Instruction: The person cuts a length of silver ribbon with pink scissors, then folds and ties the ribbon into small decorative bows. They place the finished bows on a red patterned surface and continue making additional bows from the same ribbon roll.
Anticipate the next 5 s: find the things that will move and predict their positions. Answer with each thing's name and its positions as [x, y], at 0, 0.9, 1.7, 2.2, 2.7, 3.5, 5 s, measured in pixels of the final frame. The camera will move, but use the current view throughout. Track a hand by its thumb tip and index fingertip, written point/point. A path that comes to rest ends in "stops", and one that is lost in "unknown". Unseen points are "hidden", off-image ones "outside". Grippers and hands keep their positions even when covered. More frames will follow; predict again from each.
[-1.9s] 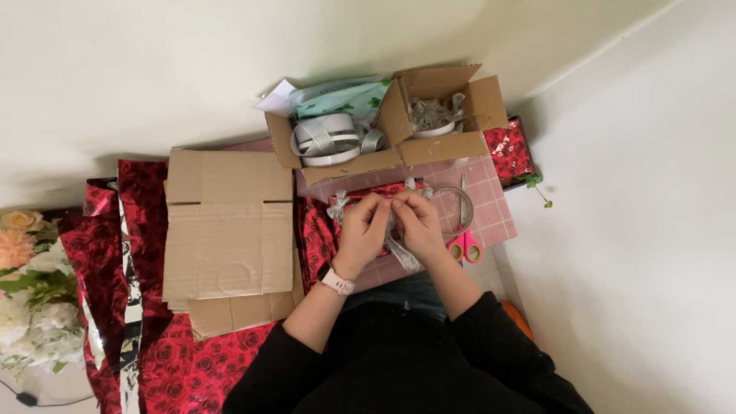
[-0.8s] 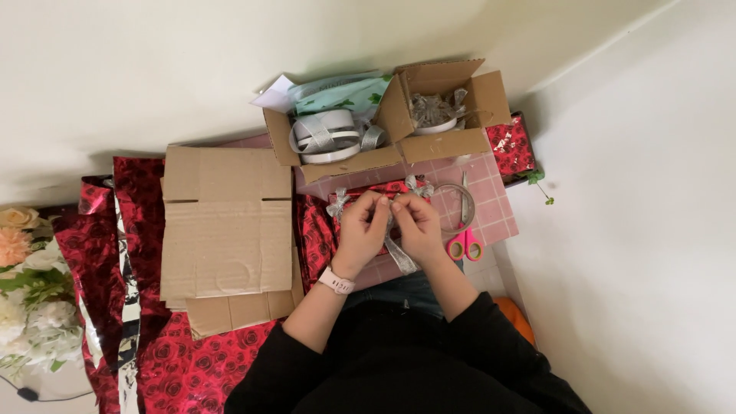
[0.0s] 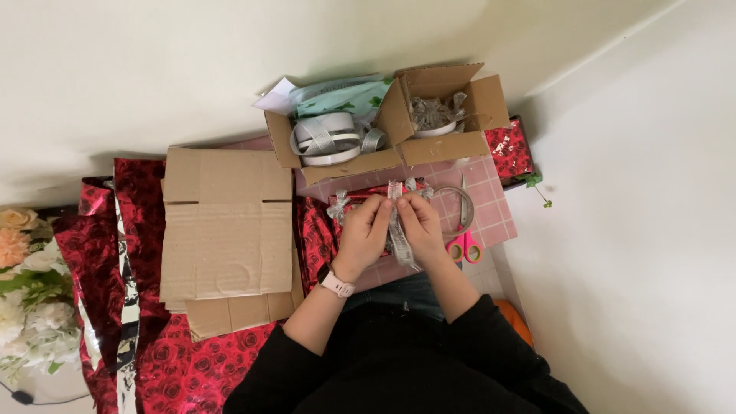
length of silver ribbon: [396, 230] [398, 229] [391, 233] [392, 225] [396, 216] [391, 215] [390, 212]
right hand: [402, 198]/[395, 211] [402, 196]/[396, 212] [392, 207]/[389, 221] [389, 211]/[389, 217] [397, 203]/[396, 219] [390, 207]/[386, 212] [395, 209]/[391, 220]

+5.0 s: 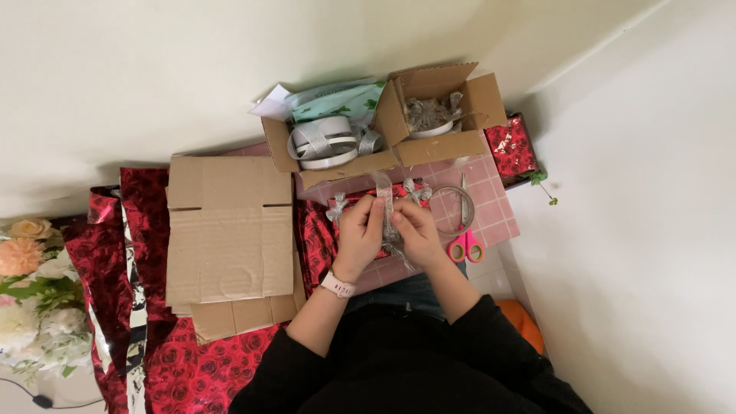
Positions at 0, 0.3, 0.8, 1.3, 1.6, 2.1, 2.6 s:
length of silver ribbon: [388, 214] [392, 204] [392, 200] [388, 201] [385, 197] [390, 207] [397, 203]
left hand: [380, 199]/[383, 221] [393, 206]/[394, 218] [391, 203]/[389, 222] [387, 206]/[388, 224] [382, 201]/[387, 218] [383, 199]/[385, 220] [395, 208]/[394, 221]
right hand: [392, 210]/[389, 221] [400, 200]/[393, 218] [400, 194]/[394, 216] [395, 195]/[390, 215] [395, 197]/[389, 218] [401, 198]/[392, 211] [407, 196]/[399, 208]

